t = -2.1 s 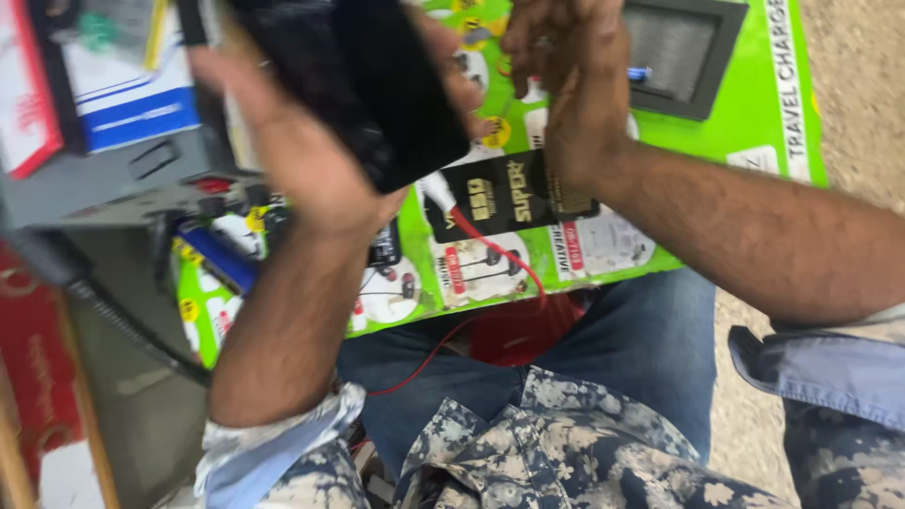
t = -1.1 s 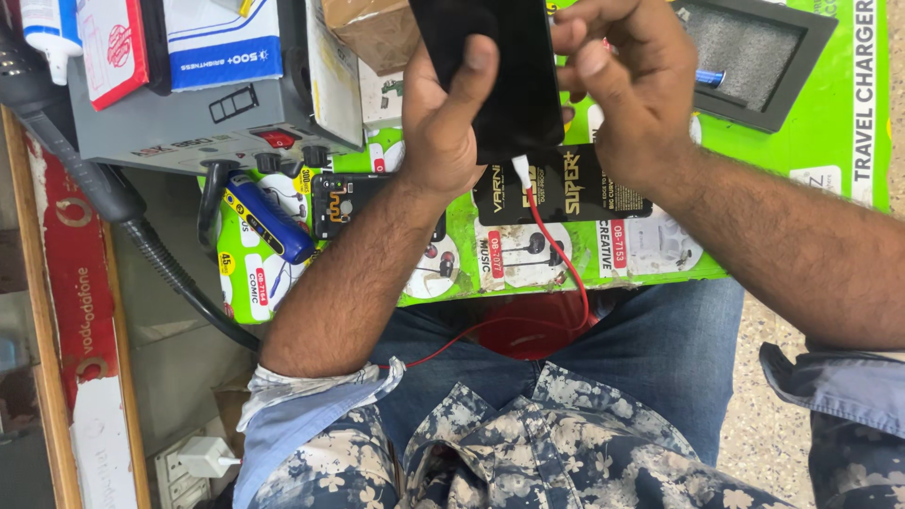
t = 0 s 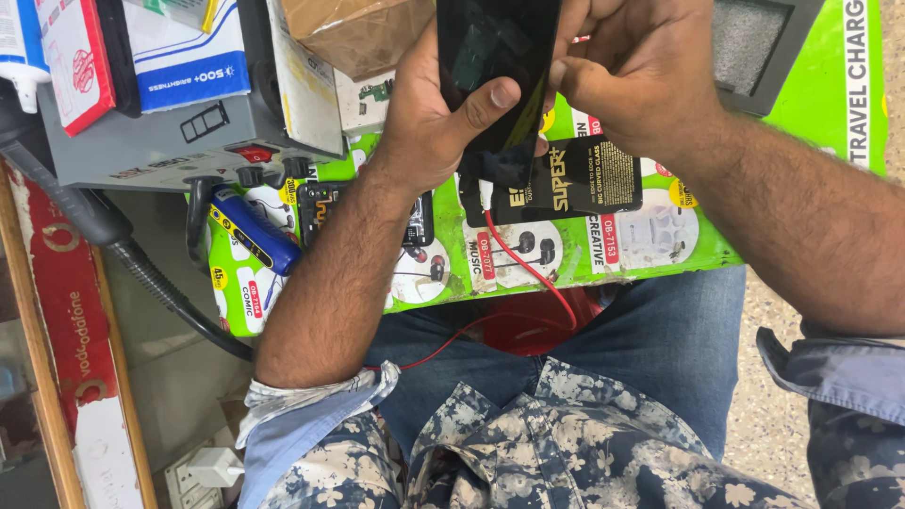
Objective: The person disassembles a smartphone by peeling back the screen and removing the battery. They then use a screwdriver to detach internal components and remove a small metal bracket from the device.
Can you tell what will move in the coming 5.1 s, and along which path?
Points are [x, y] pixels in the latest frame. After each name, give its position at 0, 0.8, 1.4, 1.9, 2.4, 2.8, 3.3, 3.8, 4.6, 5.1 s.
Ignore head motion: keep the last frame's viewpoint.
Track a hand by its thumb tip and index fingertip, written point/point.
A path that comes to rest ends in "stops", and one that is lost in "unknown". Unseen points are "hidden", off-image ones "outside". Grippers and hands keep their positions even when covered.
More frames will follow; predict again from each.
left hand: [509, 92]/[509, 23] [496, 69]/[503, 30] [407, 56]/[505, 17] [377, 62]/[507, 10] [375, 65]/[507, 17] [369, 62]/[506, 12] [364, 66]/[505, 10] [361, 68]/[502, 3] [361, 69]/outside [367, 62]/[509, 3]
right hand: [542, 61]/[556, 61] [548, 57]/[549, 54] [551, 55]/[558, 60] [551, 54]/[559, 58] [547, 53]/[560, 55] [558, 52]/[556, 56] [552, 49]/[552, 49] [557, 51]/[552, 55] [556, 51]/[551, 52] [557, 52]/[561, 3]

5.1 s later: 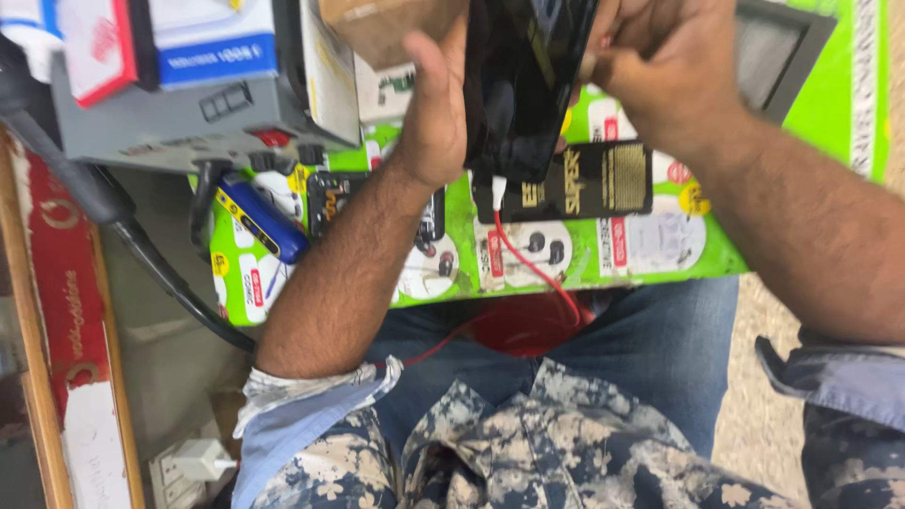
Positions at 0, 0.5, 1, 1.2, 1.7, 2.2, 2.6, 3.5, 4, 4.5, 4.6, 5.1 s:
black smartphone with open back: [526, 71] [520, 60] [522, 60] [523, 58] [523, 60] [523, 58] [518, 94] [524, 96] [495, 120] [500, 117] stops
left hand: [404, 58]/[540, 10] [400, 46]/outside [397, 49]/outside [399, 48]/outside [397, 54]/[541, 6] [398, 56]/[534, 5] [415, 78]/[520, 12] [536, 145]/[517, 27] [432, 101]/[557, 89] [435, 110]/[551, 82] [436, 102]/[551, 86] [455, 131]/[552, 83]
right hand: [583, 60]/[592, 13] [580, 58]/outside [576, 58]/outside [575, 59]/outside [583, 61]/outside [578, 50]/outside [567, 68]/[574, 71] [577, 80]/[593, 31] [544, 149]/[579, 70] [543, 134]/[582, 45] [541, 131]/[578, 48] [548, 128]/[607, 25]

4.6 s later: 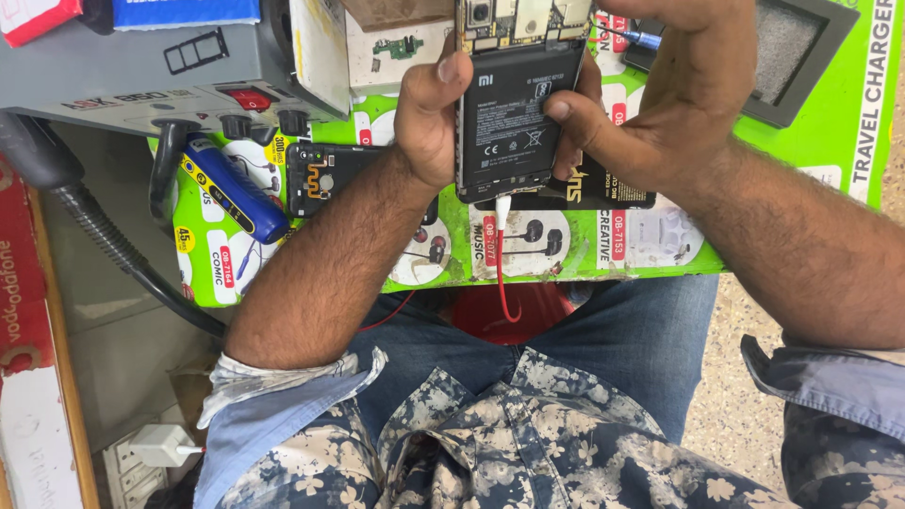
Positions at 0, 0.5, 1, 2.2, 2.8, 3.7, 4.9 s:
black smartphone with open back: [519, 82] [522, 86] [570, 112] [557, 102] [473, 75] [399, 64] [323, 65]
red charging cable: [512, 318] [512, 318] [512, 318] [512, 318] [512, 318] [542, 265] [213, 445]
left hand: [453, 59]/[576, 53] [476, 93]/[578, 50] [543, 176]/[606, 2] [541, 137]/[594, 23] [381, 47]/[530, 75] [325, 104]/[451, 9] [257, 116]/outside
right hand: [559, 104]/[617, 11] [564, 102]/outside [578, 124]/[613, 92] [575, 108]/[615, 69] [570, 91]/[598, 36] [497, 186]/[534, 167] [562, 322]/[538, 261]

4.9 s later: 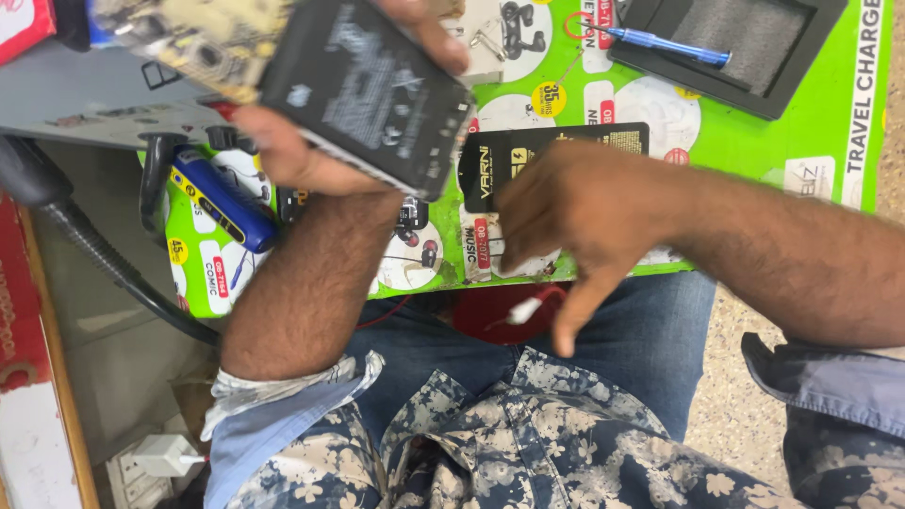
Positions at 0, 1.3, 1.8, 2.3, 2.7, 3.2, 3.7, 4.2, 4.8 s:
black smartphone with open back: [304, 68] [470, 53] [392, 49] [383, 44] [393, 34] [483, 53] [566, 161] [566, 144] [545, 124]
left hand: [239, 122]/outside [483, 34]/outside [434, 50]/[373, 1] [436, 32]/[376, 4] [441, 20]/[382, 2] [515, 60]/[491, 25] [554, 167]/[592, 162] [568, 168]/[600, 151] [553, 158]/[577, 122]
right hand: [555, 323]/[530, 261] [538, 112]/[549, 56] [483, 119]/[466, 36] [489, 94]/[473, 50] [491, 88]/[469, 68] [653, 42]/[668, 33] outside/[674, 8] outside/[672, 33] [626, 128]/[648, 123]

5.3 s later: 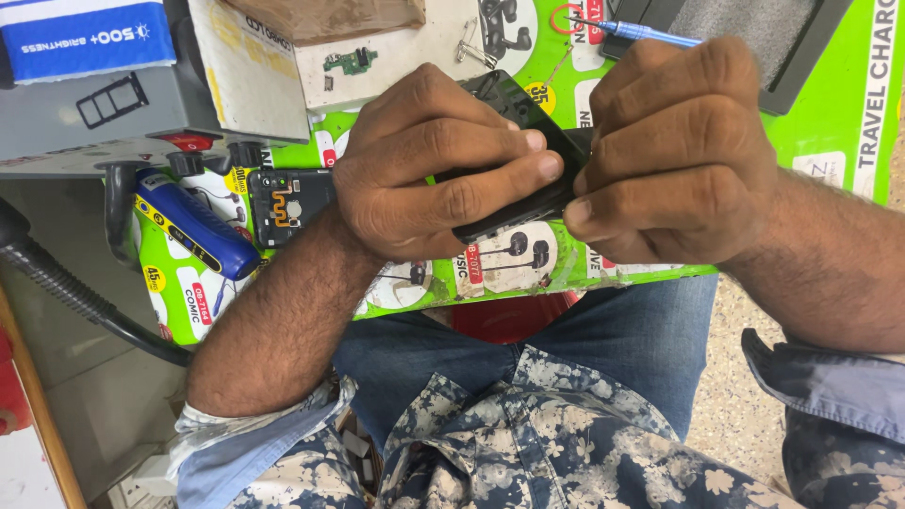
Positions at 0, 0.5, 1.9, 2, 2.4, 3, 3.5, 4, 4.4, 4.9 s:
left hand: [537, 190]/[554, 171] [543, 192]/[553, 171] [533, 183]/[557, 169] [531, 179]/[555, 165] [527, 179]/[557, 167] [531, 170]/[542, 146] [531, 163]/[546, 147] [516, 165]/[541, 152] [517, 166]/[540, 150] [515, 174]/[542, 151]
right hand: [541, 212]/[573, 200] [545, 194]/[575, 198] [538, 192]/[547, 198] [543, 201]/[552, 195] [555, 190]/[561, 198] [550, 179]/[572, 175] [552, 186]/[564, 166] [552, 176]/[567, 174] [549, 182]/[567, 178] [544, 192]/[568, 181]

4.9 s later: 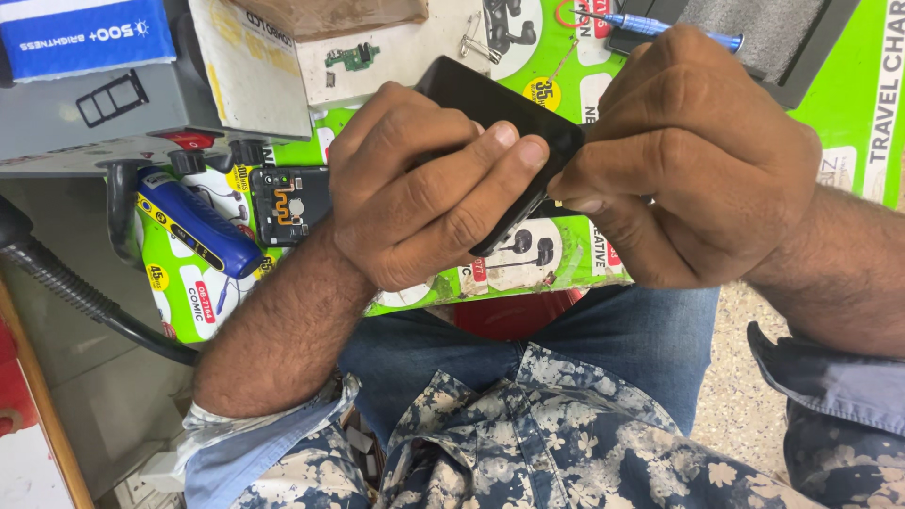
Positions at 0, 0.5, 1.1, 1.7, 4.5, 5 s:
black smartphone with open back: [492, 146] [482, 140] [480, 147] [483, 148] [426, 101] [408, 115]
left hand: [513, 173]/[541, 151] [504, 165]/[530, 141] [501, 164]/[525, 146] [506, 168]/[526, 153] [400, 62]/[402, 50] [367, 197]/[408, 63]

